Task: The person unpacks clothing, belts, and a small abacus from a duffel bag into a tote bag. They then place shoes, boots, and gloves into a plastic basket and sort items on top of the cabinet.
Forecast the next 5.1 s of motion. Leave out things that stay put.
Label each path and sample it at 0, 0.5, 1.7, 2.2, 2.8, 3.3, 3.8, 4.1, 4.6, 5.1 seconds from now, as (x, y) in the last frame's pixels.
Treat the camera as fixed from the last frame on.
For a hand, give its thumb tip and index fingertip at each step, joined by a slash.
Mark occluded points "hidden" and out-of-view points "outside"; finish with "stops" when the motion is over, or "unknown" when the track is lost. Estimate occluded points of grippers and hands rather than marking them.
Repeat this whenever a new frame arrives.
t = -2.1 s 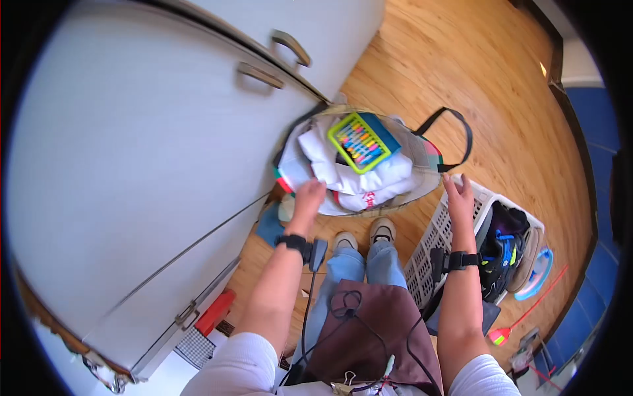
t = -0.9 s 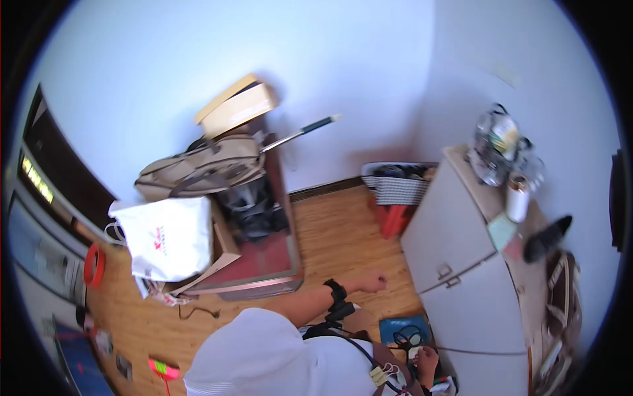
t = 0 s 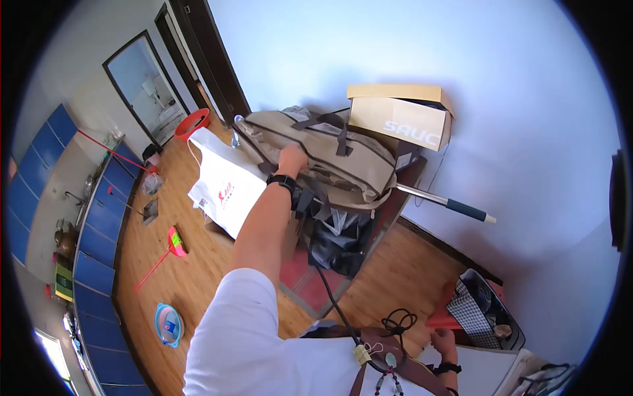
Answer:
beige duffel bag: (318, 156) (320, 162) (328, 148) (156, 231) (95, 249) (165, 253) (174, 307) stops
silver foil pouch: hidden hidden (180, 317) (180, 392) outside outside outside outside outside outside
left hand: (303, 155)/(296, 153) (316, 155)/(315, 153) (199, 310)/(202, 309) (199, 390)/(197, 388) outside outside outside outside outside outside
right hand: (433, 333)/(435, 330) (401, 302)/(404, 296) (389, 127)/(397, 111) (67, 147)/(67, 103) (43, 198)/(41, 188) (169, 231)/(173, 231) (179, 390)/(185, 386) outside outside outside

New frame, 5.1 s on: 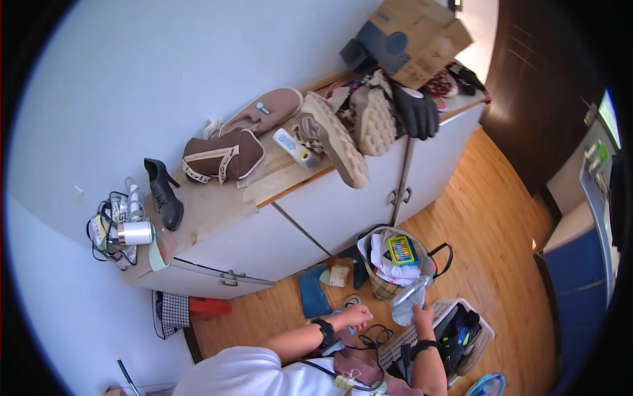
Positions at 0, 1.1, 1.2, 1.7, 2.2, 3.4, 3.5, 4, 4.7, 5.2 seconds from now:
silver foil pouch: (409, 300) hidden hidden hidden (385, 249) stops
beige sneaker: (331, 139) (322, 129) (325, 128) (349, 55) (311, 103) (267, 136) (260, 131) (344, 138) (475, 333) (435, 343)
beige sneaker: (373, 117) (373, 117) (373, 117) (373, 117) (373, 117) (361, 147) (345, 135) (426, 279) (461, 388) (481, 359)
white tube bottle: (295, 148) (287, 138) (288, 144) (276, 141) stops
left hand: (373, 315)/(370, 320) (307, 153)/(277, 136) (298, 154)/(277, 139) (275, 151)/(265, 144) (304, 131)/(282, 106) (252, 154)/(242, 137) (241, 152)/(233, 134) (268, 167)/(277, 138) (467, 333)/(470, 325) (431, 349)/(422, 347)
right hand: (415, 303)/(416, 301) (338, 168)/(351, 126) (348, 158)/(364, 121) (367, 70)/(387, 59) (340, 107)/(349, 77) (408, 142)/(386, 139) (395, 133)/(373, 129) (442, 314)/(439, 293) outside (454, 377)/(470, 366)

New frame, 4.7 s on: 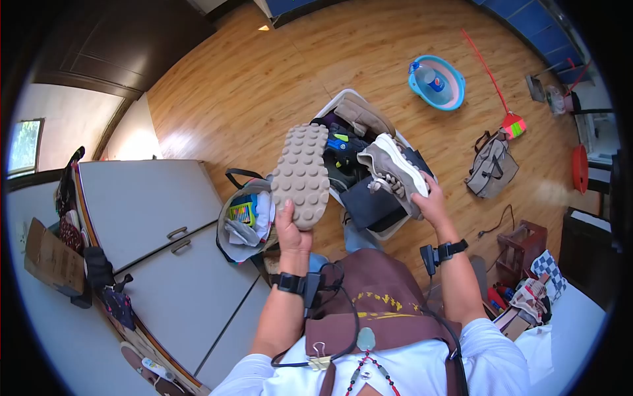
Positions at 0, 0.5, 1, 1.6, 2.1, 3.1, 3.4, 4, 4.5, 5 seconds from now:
beige sneaker: (301, 176) (340, 179) (338, 168) (336, 167) (329, 176) hidden hidden hidden hidden hidden
beige sneaker: (396, 173) (368, 121) (361, 114) (354, 118) (360, 136) hidden hidden hidden hidden hidden
purple heart-print pouch with strap: (119, 306) (119, 306) (119, 306) (119, 306) (119, 306) (115, 308) (114, 349) (131, 353) (122, 378) outside
black glove: (98, 267) (98, 267) (98, 267) (98, 267) (98, 267) (91, 264) (92, 273) (96, 284) stops
left hand: (292, 200)/(288, 185) (346, 189)/(345, 195) (352, 171)/(316, 172) (352, 168)/(319, 170) (250, 246)/(244, 240) (120, 321)/(125, 320) (124, 362)/(122, 359) (146, 363)/(139, 359) outside outside
right hand: (414, 194)/(420, 173) (388, 157)/(376, 137) (364, 136)/(371, 113) (362, 138)/(367, 117) (348, 192)/(346, 174) (99, 268)/(96, 241) (92, 274)/(95, 256) (95, 275)/(86, 255) (125, 327)/(127, 322) (142, 361)/(137, 355)

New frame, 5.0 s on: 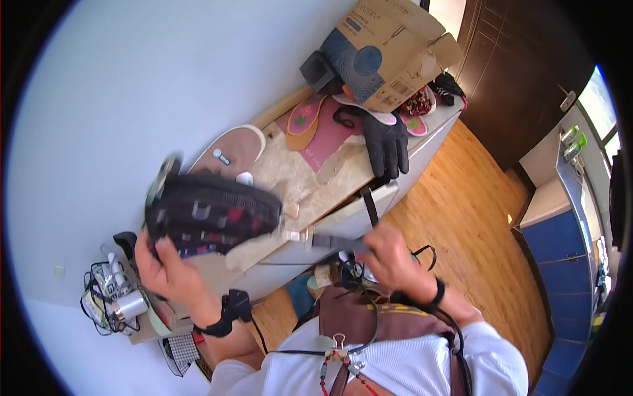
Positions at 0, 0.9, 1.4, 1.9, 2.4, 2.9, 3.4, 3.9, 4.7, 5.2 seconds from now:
purple heart-print pouch with strap: (213, 215) (229, 204) (235, 195) (186, 128) (199, 148) (207, 170) (175, 163) (262, 150) stops
pinkish-brown slipper: (228, 154) (228, 154) (228, 154) (228, 154) (228, 154) (228, 154) (228, 154) (219, 162) (143, 159) (327, 163)
black glove: (386, 143) (386, 143) (386, 143) (386, 143) (386, 143) (386, 143) (383, 139) (381, 137) (370, 124) (370, 124)
left hand: (159, 237)/(148, 222) (190, 209)/(192, 202) (239, 168)/(256, 161) (159, 161)/(171, 150) (181, 166)/(191, 156) (195, 189)/(201, 184) (167, 185)/(162, 181) (226, 193)/(220, 184) (129, 218)/(137, 211) (142, 272)/(123, 271)
right hand: (358, 264)/(368, 259) (586, 311)/(584, 287) unknown

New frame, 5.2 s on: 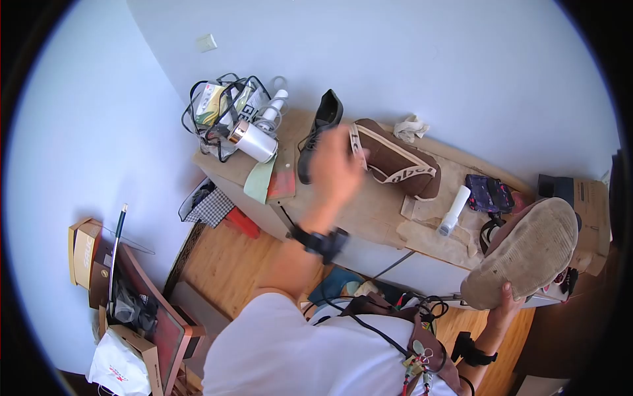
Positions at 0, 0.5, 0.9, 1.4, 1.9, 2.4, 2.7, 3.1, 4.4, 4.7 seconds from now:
pinkish-brown slipper: (520, 252) (496, 274) (475, 364) outside outside outside outside outside outside outside
black high-heeled shoe: (319, 134) (314, 137) (394, 102) (462, 392) outside outside outside outside outside outside
left hand: (362, 152)/(347, 128) (324, 151)/(316, 143) (387, 131)/(395, 129) (455, 394)/(456, 387) outside outside stops
right hand: (508, 286)/(523, 267) (486, 298)/(494, 291) (455, 367)/(460, 368) outside outside outside outside outside outside outside

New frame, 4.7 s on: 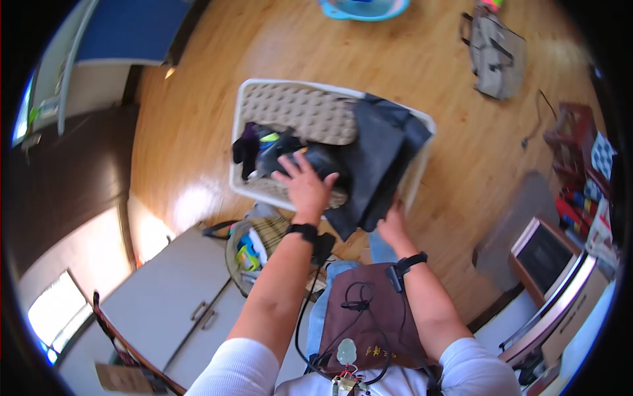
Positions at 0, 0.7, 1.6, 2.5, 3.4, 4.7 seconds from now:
black high-heeled shoe: (302, 163) (237, 242) hidden hidden hidden hidden
cardboard box with blue print: (124, 377) (124, 377) (127, 381) outside outside outside
left hand: (334, 176)/(295, 154) (230, 310)/(223, 299) outside outside outside outside
right hand: (382, 218)/(397, 189) (400, 225)/(402, 213) (113, 395)/(92, 384) outside outside (117, 368)/(111, 362)

